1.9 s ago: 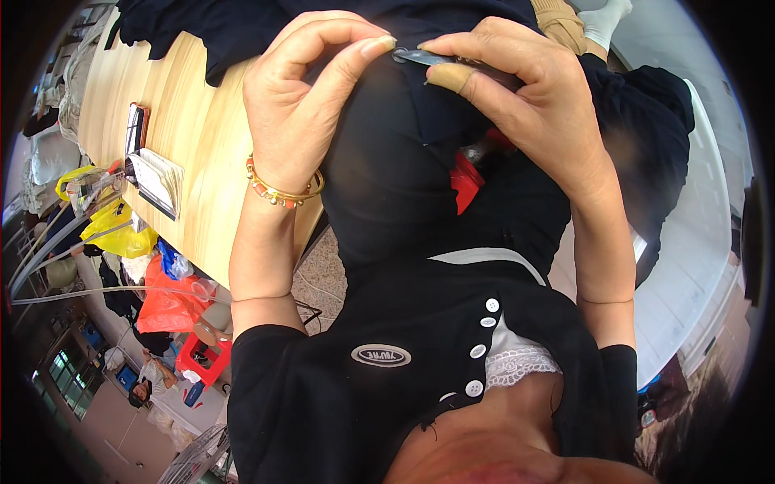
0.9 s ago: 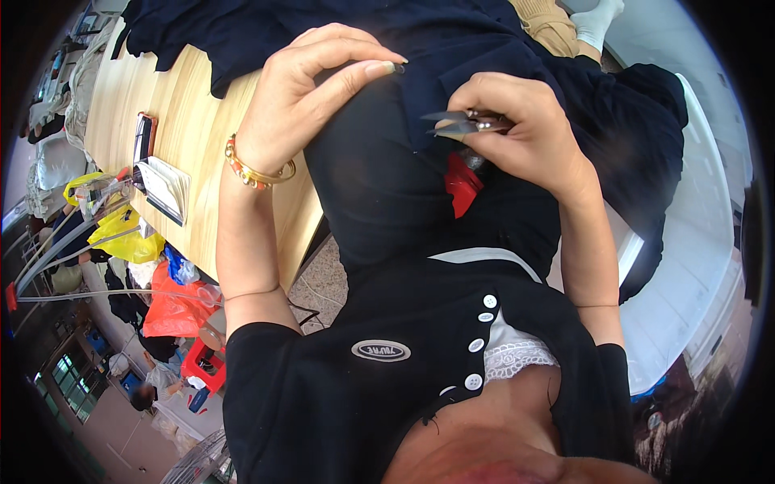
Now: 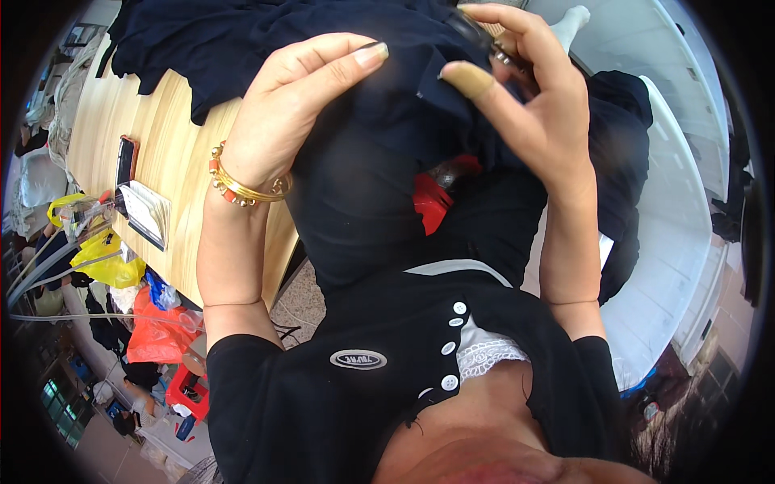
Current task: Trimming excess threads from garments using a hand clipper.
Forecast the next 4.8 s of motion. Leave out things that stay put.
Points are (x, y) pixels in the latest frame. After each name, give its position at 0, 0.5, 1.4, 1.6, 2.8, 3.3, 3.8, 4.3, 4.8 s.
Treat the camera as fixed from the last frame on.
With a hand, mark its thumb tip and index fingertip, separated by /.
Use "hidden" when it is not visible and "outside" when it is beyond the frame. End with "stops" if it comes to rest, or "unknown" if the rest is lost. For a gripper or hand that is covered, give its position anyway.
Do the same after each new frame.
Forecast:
metal thread clipper: (494, 48) (440, 76) (439, 76) (489, 80) (446, 64) (536, 91) (584, 114) (611, 131) (657, 166)
navy garment with white label: (406, 54) (380, 72) (401, 87) (402, 77) (402, 62) (359, 35) (329, 20) (277, 18) (277, 18)
navy long-sleeved garment: (618, 127) (618, 127) (618, 127) (618, 127) (618, 127) (621, 148) (587, 133) (587, 111) (576, 111)
left hand: (366, 62)/(390, 50) (364, 52)/(391, 47) (351, 60)/(370, 50) (382, 68)/(392, 72) (382, 61)/(401, 48) unknown
right hand: (457, 67)/(464, 32) (445, 92)/(433, 50) (438, 94)/(425, 59) (449, 108)/(454, 88) (455, 80)/(448, 45) (679, 84)/(671, 69) (648, 131)/(646, 119) (603, 127)/(604, 122) (618, 126)/(618, 118)

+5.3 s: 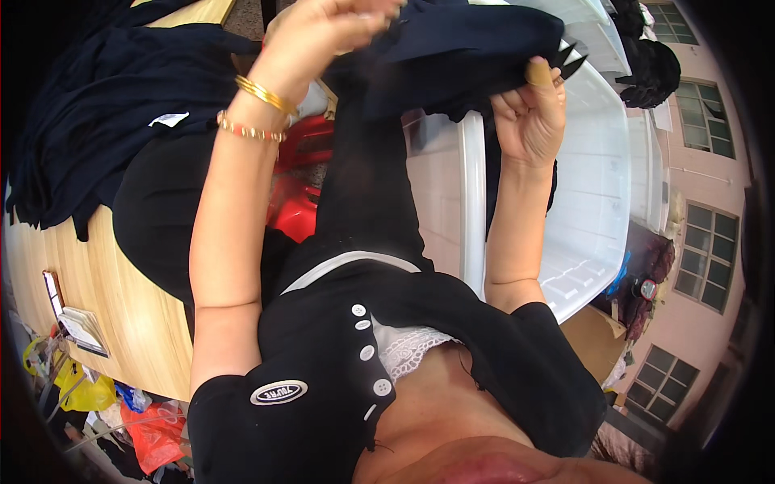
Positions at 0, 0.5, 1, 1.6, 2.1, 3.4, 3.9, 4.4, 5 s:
metal thread clipper: (567, 64) hidden hidden hidden (527, 120) (450, 135) (462, 143) (507, 136) (444, 144)
navy long-sleeved garment: (460, 54) (500, 93) (285, 22) (236, 163) (418, 136) (386, 149) (393, 156) (409, 148) (390, 171)
left hand: (381, 26)/(397, 1) (452, 34)/(457, 37) (231, 70)/(255, 27) (52, 213)/(63, 150) (406, 113)/(415, 102) (408, 109)/(414, 108) (414, 118)/(425, 121) (386, 132)/(400, 122) (401, 137)/(409, 131)
right hand: (529, 60)/(542, 94) (570, 130)/(543, 57) outside outside (515, 119)/(511, 117) (437, 152)/(443, 110) (437, 151)/(443, 135) (477, 126)/(484, 114) (437, 160)/(433, 124)

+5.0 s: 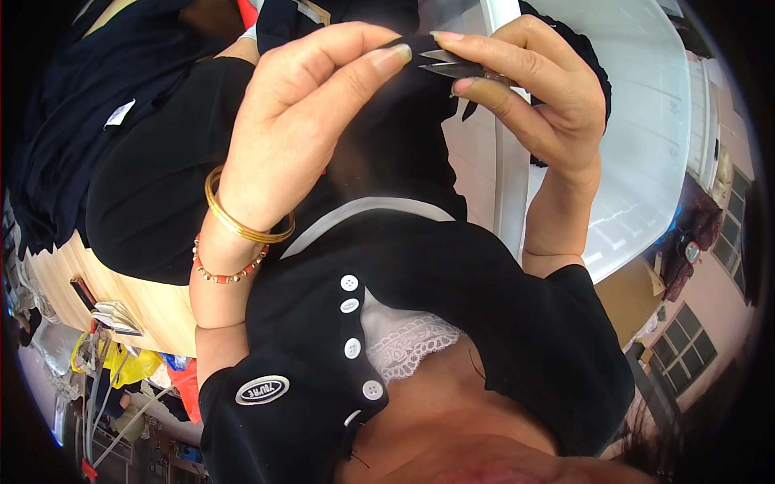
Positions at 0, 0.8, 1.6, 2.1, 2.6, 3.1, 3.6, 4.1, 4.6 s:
metal thread clipper: (467, 68) (599, 42) (453, 78) (529, 26) (576, 2) (530, 86) (505, 128) hidden hidden
navy long-sleeved garment: (400, 103) (440, 71) (390, 102) (379, 105) (72, 122) (121, 104) hidden hidden hidden
navy garment: hidden hidden hidden hidden hidden (498, 53) (498, 53) (498, 53) (504, 72)
left hand: (393, 64)/(410, 51) (386, 83)/(402, 74) (383, 73)/(408, 65) (393, 66)/(401, 52) unknown
right hand: (459, 91)/(444, 38) (552, 42)/(544, 28) (450, 97)/(440, 51) (489, 64)/(498, 24) (578, 12)/outside (546, 64)/(537, 70) (493, 117)/(492, 126) (492, 140)/(494, 158) (444, 126)/(458, 143)

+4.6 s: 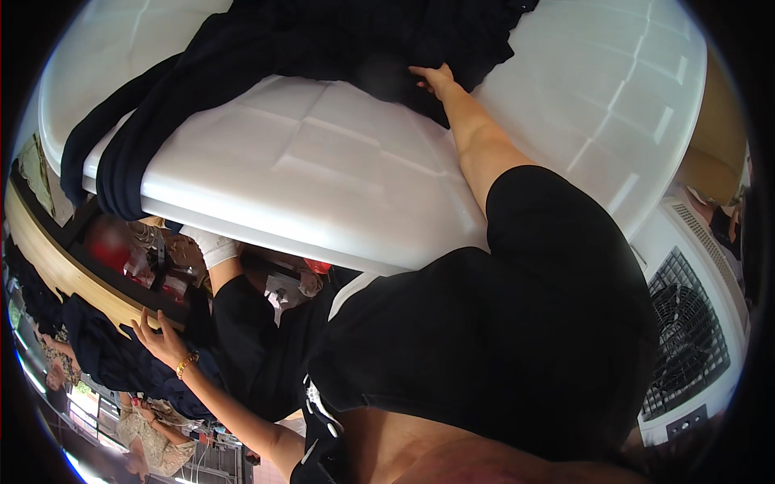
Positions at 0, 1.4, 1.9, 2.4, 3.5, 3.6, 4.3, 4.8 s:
navy garment: (345, 42) (365, 50) (216, 235) (127, 211) (242, 168) (240, 170) (175, 190) (175, 190)
navy garment: hidden hidden hidden hidden outside outside outside (191, 279)
left hand: (157, 311)/(143, 308) (149, 305)/(135, 300) (149, 248)/(77, 209) (136, 388)/(105, 357) (148, 289)/(142, 276) (144, 289)/(135, 276) unknown
right hand: (409, 71)/(440, 63) (410, 70)/(411, 68) (182, 378)/(102, 255) (101, 167)/(117, 136) outside outside unknown

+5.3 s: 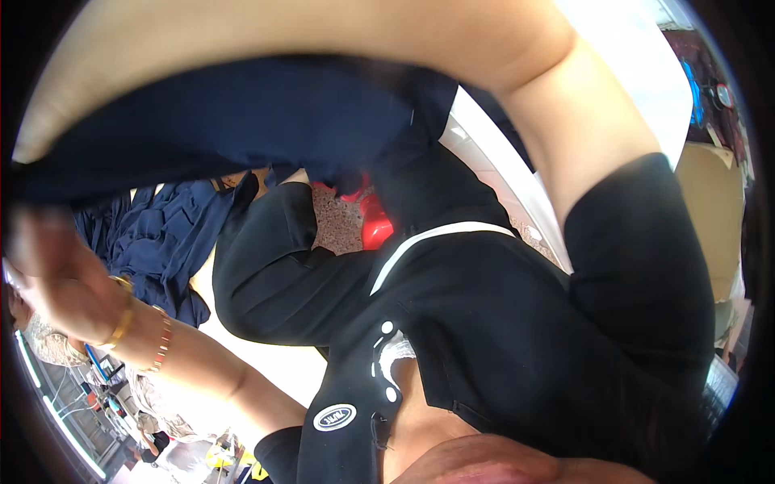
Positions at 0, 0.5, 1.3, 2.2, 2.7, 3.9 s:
metal thread clipper: hidden hidden (495, 148) (479, 96) hidden hidden
navy garment: (266, 121) (414, 69) (443, 61) (310, 88) (337, 106) (328, 77)
navy buttoned garment: hidden hidden hidden (450, 101) (445, 69) (514, 48)
right hand: (47, 219)/(58, 169) (305, 56)/(317, 54) (483, 142)/(490, 154) (464, 93)/(471, 104) (429, 85)/(449, 101) (570, 21)/(561, 17)

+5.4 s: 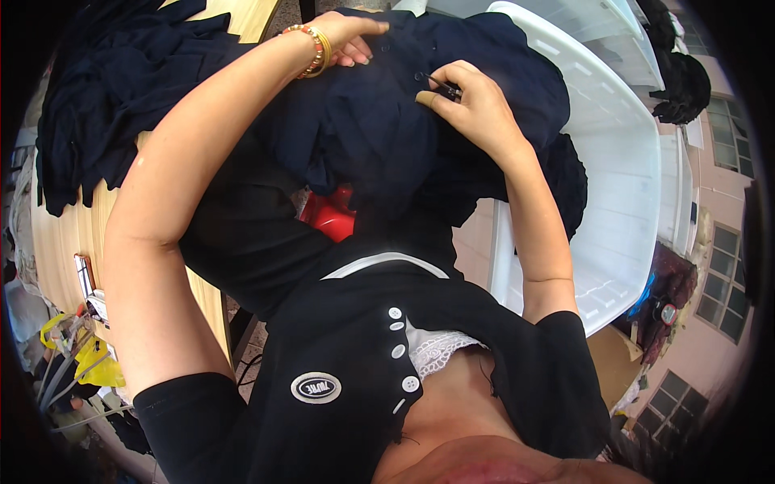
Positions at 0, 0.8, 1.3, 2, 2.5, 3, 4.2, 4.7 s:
metal thread clipper: (446, 88) (423, 58) (411, 81) (444, 63) (595, 78) (479, 67) (427, 82) (442, 77)
navy buttoned garment: (418, 91) (380, 109) (390, 125) (400, 124) (447, 114) (413, 115) (403, 120) (402, 114)
left hand: (389, 27)/(367, 52) (333, 79)/(350, 68) (354, 86)/(369, 73) (376, 96)/(395, 78) (366, 133)/(397, 89) (361, 99)/(375, 78) (376, 104)/(384, 80) (370, 96)/(382, 71)
right hand: (430, 95)/(440, 83) (423, 78)/(418, 48) (403, 100)/(401, 63) (416, 91)/(413, 41) (562, 61)/(561, 49) (446, 80)/(460, 37) (432, 97)/(424, 65) (427, 95)/(425, 55)

